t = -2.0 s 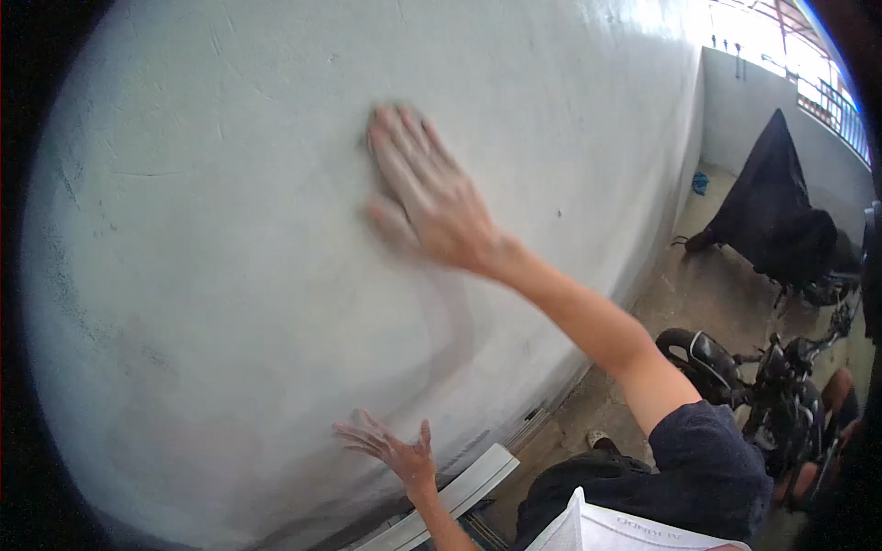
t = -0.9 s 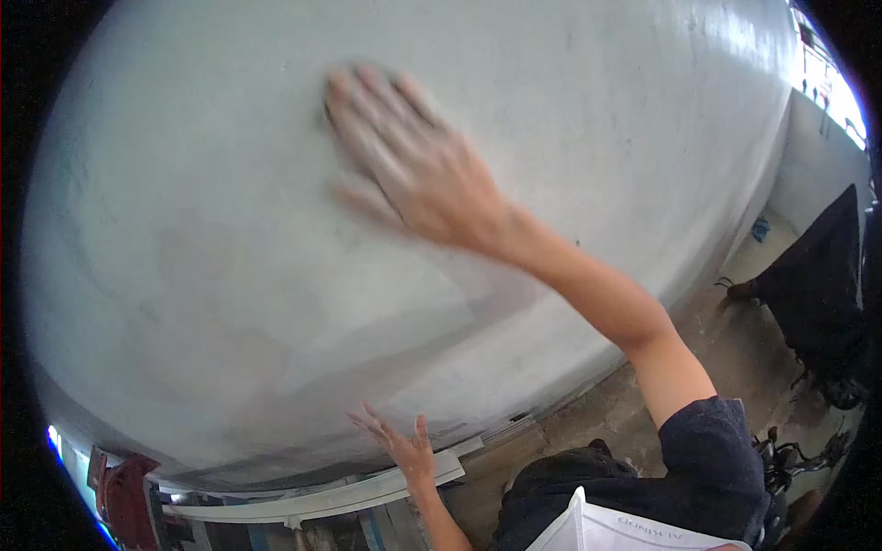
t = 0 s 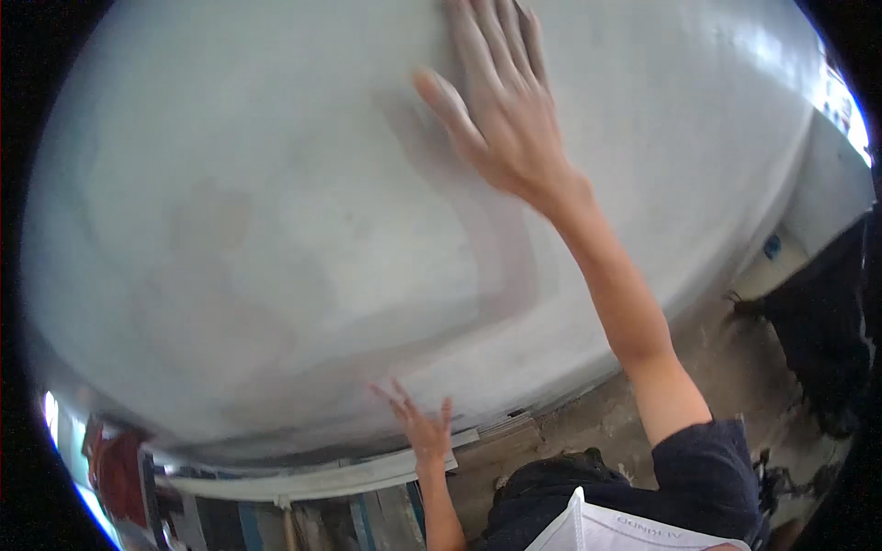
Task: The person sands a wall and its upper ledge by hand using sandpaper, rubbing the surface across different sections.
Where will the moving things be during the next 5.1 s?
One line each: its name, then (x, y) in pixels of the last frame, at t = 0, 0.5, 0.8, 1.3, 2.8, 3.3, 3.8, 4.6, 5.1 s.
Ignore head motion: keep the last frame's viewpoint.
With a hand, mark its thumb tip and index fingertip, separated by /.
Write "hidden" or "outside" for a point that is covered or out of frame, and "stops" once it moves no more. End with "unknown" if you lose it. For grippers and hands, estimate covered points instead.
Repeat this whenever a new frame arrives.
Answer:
folded grey sandpaper: (503, 19) (284, 182) (168, 236) (305, 384) outside outside hidden hidden hidden
right hand: (417, 103)/(462, 13) (300, 257)/(299, 182) (209, 313)/(170, 273) (333, 396)/(302, 394) outside outside unknown

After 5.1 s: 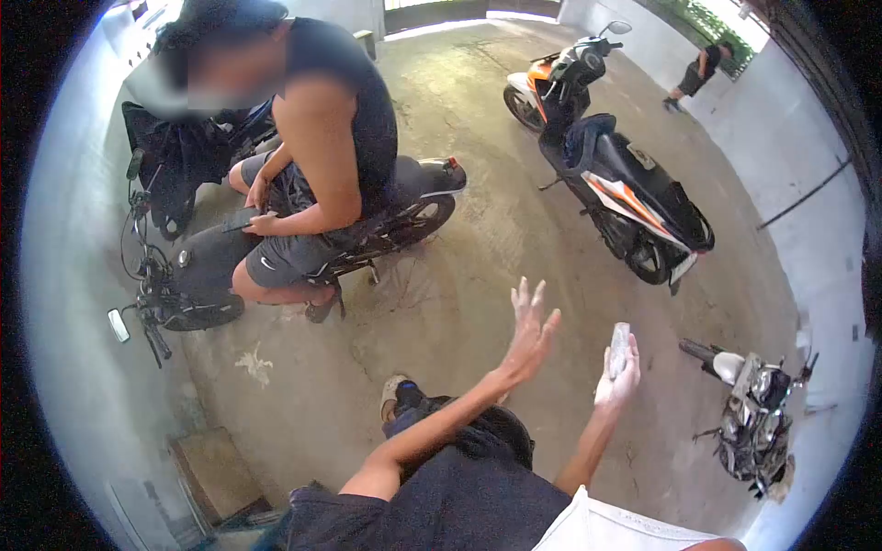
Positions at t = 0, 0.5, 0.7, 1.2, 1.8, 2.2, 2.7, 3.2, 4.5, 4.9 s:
folded grey sandpaper: (619, 349) (633, 246) (614, 189) (568, 94) (507, 42) (462, 4) outside outside hidden hidden
left hand: (557, 317)/(539, 284) (629, 237)/(612, 214) (611, 189)/(602, 179) (562, 88)/(563, 94) (501, 34)/(502, 39) outside outside outside outside outside
right hand: (629, 349)/(629, 335) (648, 244)/(640, 232) (618, 191)/(603, 184) (576, 90)/(570, 87) (513, 37)/(508, 40) (466, 4)/(461, 5) outside outside outside outside

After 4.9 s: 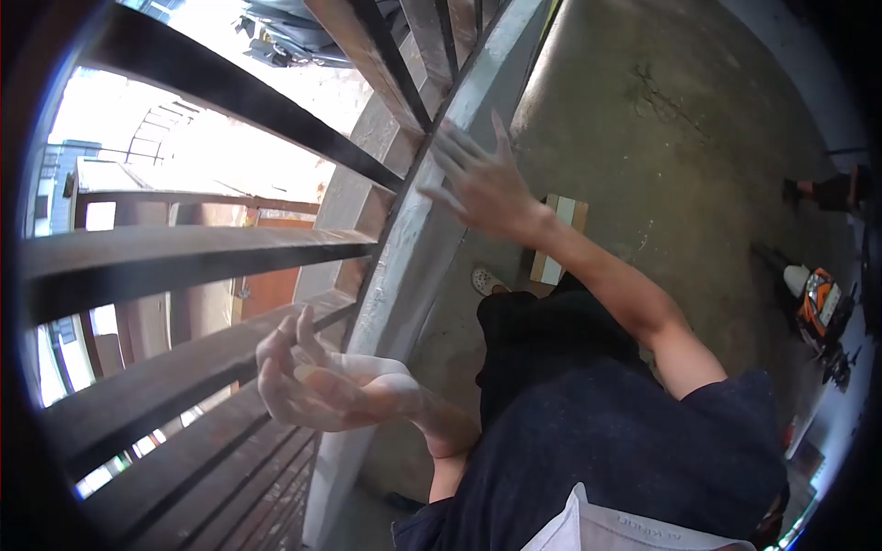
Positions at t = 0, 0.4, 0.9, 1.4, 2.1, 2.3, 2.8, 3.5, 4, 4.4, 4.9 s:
folded grey sandpaper: hidden (440, 159) (445, 157) (449, 130) (442, 158) (462, 113) (470, 112) (491, 69) (483, 92) (487, 92) (480, 101)
left hand: (313, 382)/(268, 351) (306, 215)/(288, 226) (301, 204)/(327, 234) (298, 204)/(326, 234) (299, 204)/(327, 235) (302, 202)/(330, 235) (303, 199)/(329, 234) (305, 203)/(323, 235) (307, 203)/(325, 234) stops
right hand: (433, 191)/(434, 146) (431, 214)/(433, 167) (457, 214)/(433, 162) (476, 177)/(431, 151) (475, 173)/(439, 148) (488, 153)/(444, 129) (492, 142)/(458, 110) (500, 116)/(479, 77) (509, 115)/(480, 81) (508, 129)/(471, 101) (506, 134)/(464, 102)

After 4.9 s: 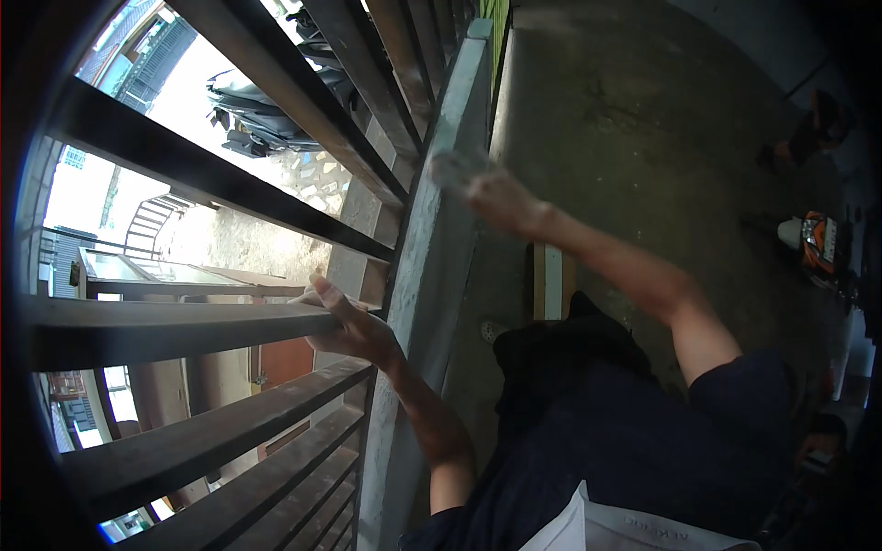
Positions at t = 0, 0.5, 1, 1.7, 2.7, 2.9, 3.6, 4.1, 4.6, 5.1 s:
folded grey sandpaper: (445, 165) (472, 114) (471, 86) (469, 56) (463, 67) (461, 77) (467, 92) (482, 111) (472, 131) (461, 173)
left hand: (312, 280)/(338, 304) (305, 283)/(335, 304) (280, 311)/(323, 321) (284, 309)/(309, 305) (293, 295)/(321, 309) (290, 286)/(328, 307) (298, 290)/(319, 299) (300, 289)/(326, 308) stops
right hand: (475, 190)/(432, 169) (495, 138)/(462, 110) (488, 73)/(461, 62) (487, 74)/(466, 57) (486, 86)/(460, 68) (484, 94)/(457, 73) (494, 122)/(466, 92) (464, 128)/(474, 119) (457, 168)/(464, 151) (466, 169)/(462, 152)

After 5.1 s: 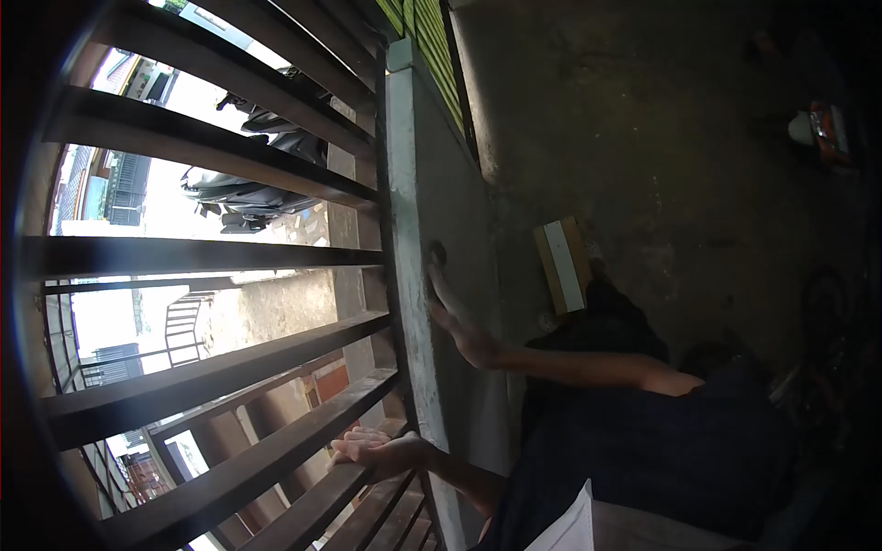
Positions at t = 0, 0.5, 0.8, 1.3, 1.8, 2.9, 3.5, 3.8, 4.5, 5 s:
folded grey sandpaper: (437, 256) (431, 162) (435, 253) (439, 175) (612, 474) outside outside outside hidden hidden
left hand: (333, 442)/(355, 450) (334, 442)/(356, 447) (341, 434)/(335, 436) (417, 455)/(390, 487) (598, 492)/(589, 471) outside outside outside outside outside
right hand: (440, 256)/(431, 226) (422, 202)/(417, 183) (438, 264)/(432, 231) (427, 182)/(424, 177) (595, 484)/(596, 481) outside outside outside unknown

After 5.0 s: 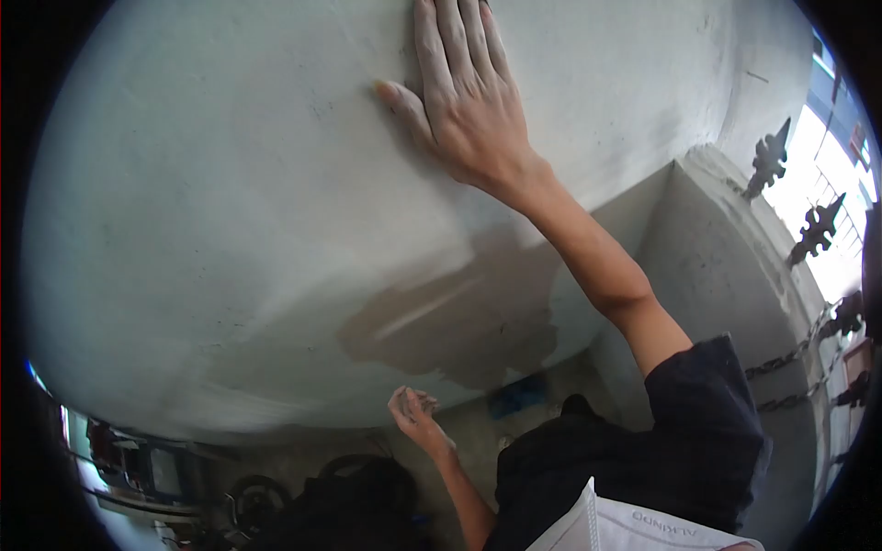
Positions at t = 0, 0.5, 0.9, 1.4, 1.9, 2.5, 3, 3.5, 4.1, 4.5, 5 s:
folded grey sandpaper: (462, 14) (473, 202) (477, 205) (463, 78) (380, 72) (359, 217) hidden hidden (447, 181) (583, 155) (632, 58)
left hand: (411, 395)/(404, 388) (397, 385)/(395, 378) (400, 381)/(399, 373) (401, 378)/(399, 370) (402, 371)/(402, 365) (380, 398)/(378, 391) (369, 410)/(368, 401) (361, 412)/(361, 405) (377, 411)/(377, 405) (404, 394)/(404, 389) (486, 347)/(482, 342)
right hand: (391, 121)/(434, 36) (421, 222)/(458, 153) (425, 232)/(459, 166) (408, 172)/(440, 89) (334, 190)/(364, 103) (330, 263)/(334, 193) (238, 188)/(246, 105) (242, 252)/(239, 181) (395, 215)/(429, 146) (532, 173)/(575, 120) (584, 116)/(617, 62)

